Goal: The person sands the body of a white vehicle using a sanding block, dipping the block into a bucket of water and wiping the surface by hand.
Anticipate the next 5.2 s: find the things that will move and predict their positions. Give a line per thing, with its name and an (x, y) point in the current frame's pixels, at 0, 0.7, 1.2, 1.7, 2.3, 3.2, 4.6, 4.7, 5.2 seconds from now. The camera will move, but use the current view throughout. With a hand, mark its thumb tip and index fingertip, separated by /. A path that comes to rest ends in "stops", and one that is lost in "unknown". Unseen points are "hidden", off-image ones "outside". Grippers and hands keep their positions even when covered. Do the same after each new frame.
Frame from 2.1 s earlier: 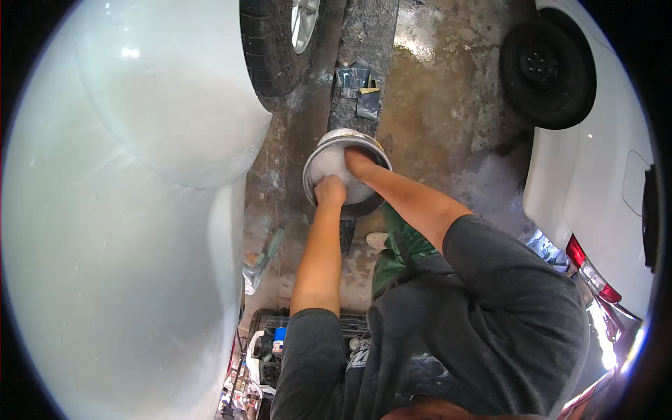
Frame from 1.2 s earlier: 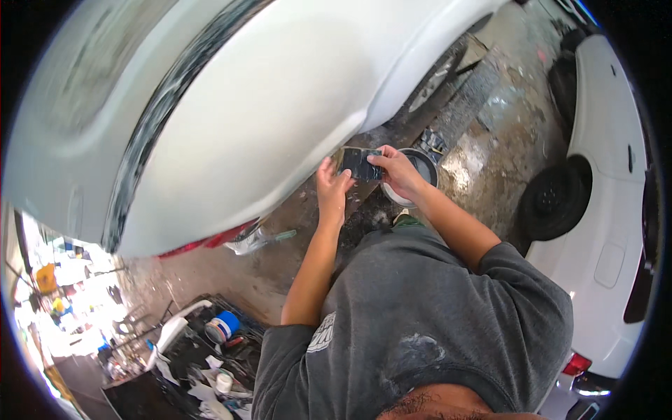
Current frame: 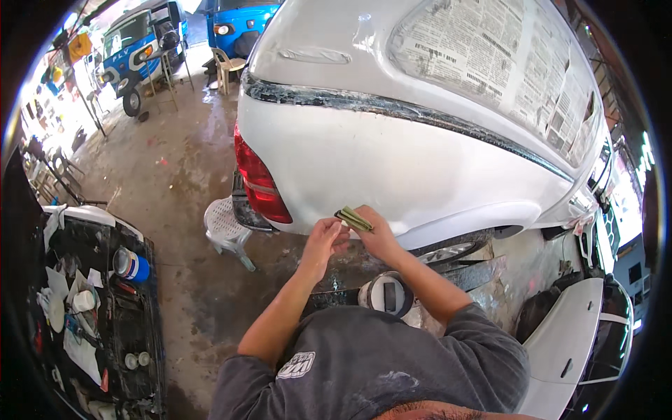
sanding block wrapped in dark sandpaper: (354, 219) (396, 105) (393, 92) (372, 86) (346, 88) (310, 84) (318, 93) (322, 91) (304, 88)
left hand: (340, 224)/(341, 223) (360, 216)/(357, 197) (263, 320)/(257, 316) (254, 314)/(249, 312) (247, 306)/(243, 304) (253, 289)/(251, 287) (303, 85)/(276, 52) (306, 87)/(280, 54) (276, 134)/(269, 113)
right hand: (351, 225)/(348, 216) (396, 109)/(393, 101) (395, 92)/(396, 81) (373, 88)/(378, 81) (348, 91)/(353, 80) (317, 79)/(315, 71) (348, 106)/(331, 90) (351, 106)/(332, 89) (333, 95)/(305, 79)

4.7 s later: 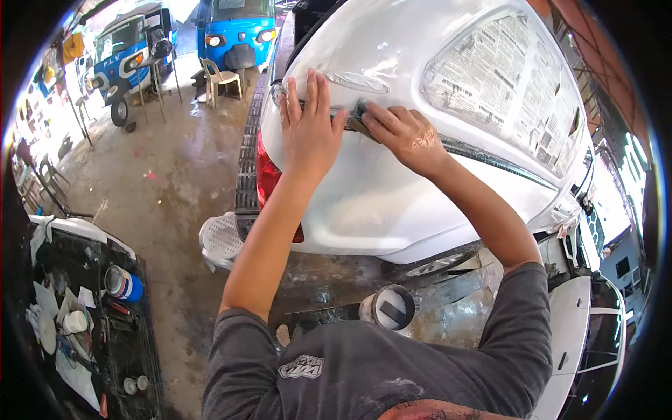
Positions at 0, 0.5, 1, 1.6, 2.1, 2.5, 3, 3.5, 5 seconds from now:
sanding block wrapped in dark sandpaper: (359, 118) (341, 113) (365, 111) (309, 100) (398, 123) (349, 123) (398, 239) hidden hidden
left hand: (343, 112)/(321, 75) (312, 156)/(304, 134) (282, 220)/(278, 207) (310, 242)/(308, 229) (262, 276)/(258, 267) (291, 235)/(288, 221) (331, 107)/(342, 45) (409, 123)/(451, 82) (375, 320)/(372, 319)
right hand: (385, 134)/(370, 117) (367, 122)/(345, 104) (383, 116)/(354, 102) (333, 117)/(317, 97) (399, 138)/(383, 114) (364, 143)/(346, 121) (400, 254)/(400, 238) (388, 395)/(390, 395) outside

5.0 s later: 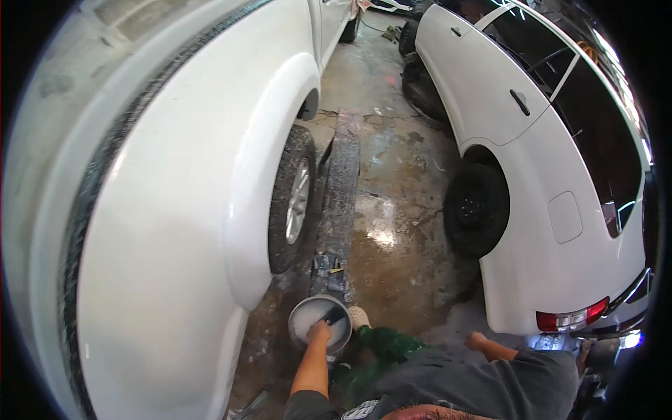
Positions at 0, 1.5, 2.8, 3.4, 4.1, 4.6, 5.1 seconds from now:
sanding block wrapped in dark sandpaper: hidden hidden hidden hidden (54, 363) (48, 338) (45, 309)
right hand: (463, 344)/(462, 343) (370, 339)/(370, 335) (312, 370)/(306, 361) (329, 361)/(322, 353) (314, 365)/(307, 356) (320, 359)/(312, 351) (318, 359)/(310, 350)

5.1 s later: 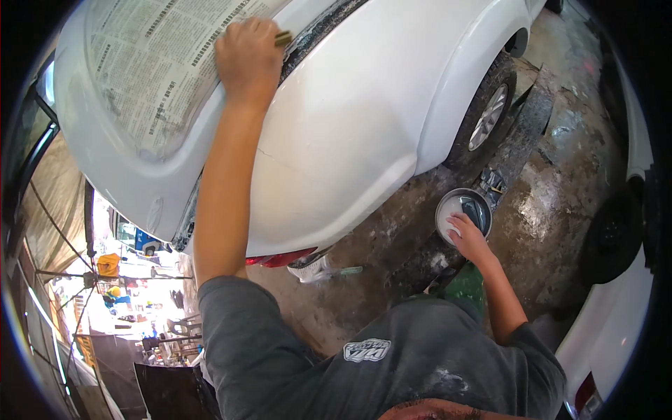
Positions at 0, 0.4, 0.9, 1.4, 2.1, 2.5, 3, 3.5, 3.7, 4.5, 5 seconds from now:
sanding block wrapped in dark sandpaper: (280, 39) (286, 38) (279, 43) (258, 73) (302, 205) (244, 84) (256, 69) (210, 140) (231, 99) (182, 163) (186, 159)
left hand: (273, 47)/(269, 43) (284, 42)/(276, 39) (273, 47)/(268, 43) (253, 79)/(250, 74) (294, 213)/(299, 198) (325, 256)/(320, 234) (340, 305)/(339, 304) (343, 302)/(344, 304) (341, 305)/(343, 309) (362, 316)/(362, 318) (363, 317)/(365, 318)
right hand: (453, 235)/(453, 223) (461, 235)/(460, 223) (467, 229)/(466, 216) (441, 222)/(440, 209) (323, 230)/(296, 213) (263, 98)/(238, 85) (260, 90)/(247, 86) (230, 141)/(214, 137) (252, 113)/(230, 107) (204, 164)/(190, 158) (200, 164)/(190, 159)

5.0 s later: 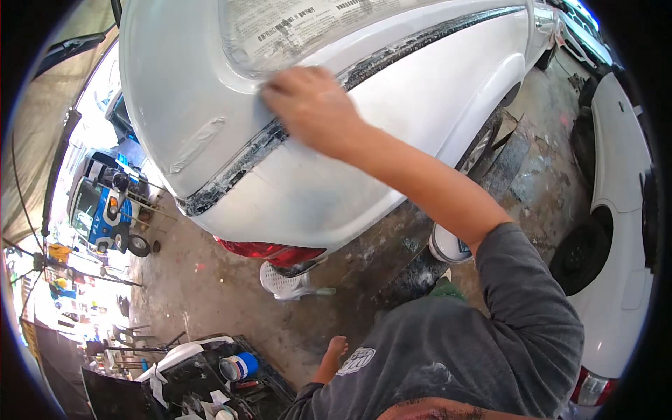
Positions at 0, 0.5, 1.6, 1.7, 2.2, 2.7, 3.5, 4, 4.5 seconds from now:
sanding block wrapped in dark sandpaper: (265, 93) (305, 71) (318, 76) (349, 80) hidden hidden hidden (493, 273) (459, 239)
left hand: (349, 336)/(351, 337) (352, 338)/(352, 340) (346, 278)/(347, 278) (319, 233)/(318, 225) (301, 132)/(273, 90) (374, 85)/(344, 50) (318, 111)/(295, 78) (341, 106)/(324, 71) (447, 224)/(441, 211)
right hand: (280, 105)/(269, 96) (338, 76)/(322, 66) (340, 93)/(323, 79) (370, 101)/(357, 84) (497, 279)/(498, 272) (501, 311)/(502, 306) (495, 273)/(495, 268) (494, 270)/(496, 262) (458, 243)/(460, 238)

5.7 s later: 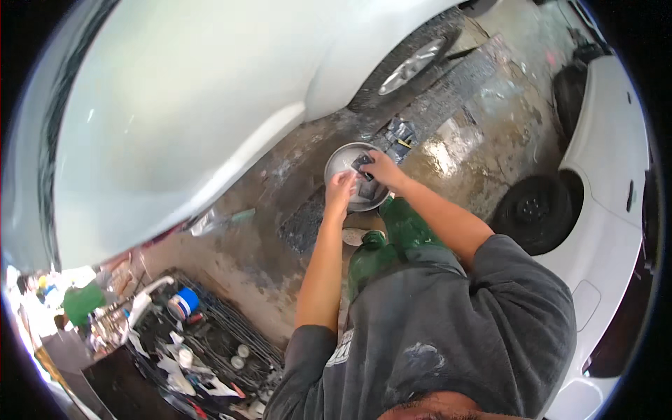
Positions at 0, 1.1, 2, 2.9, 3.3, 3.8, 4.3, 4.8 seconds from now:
sanding block wrapped in dark sandpaper: (363, 165) (332, 119) (29, 192) (28, 204) (27, 221) (24, 225) (27, 234) hidden
left hand: (353, 174)/(352, 174) (295, 187)/(289, 184) (266, 184)/(263, 185) stops
right hand: (361, 171)/(361, 167) (357, 114)/(335, 117) (28, 152)/(20, 184) (26, 171)/(18, 201) (28, 177)/(17, 201) (30, 193)/(16, 212) unknown

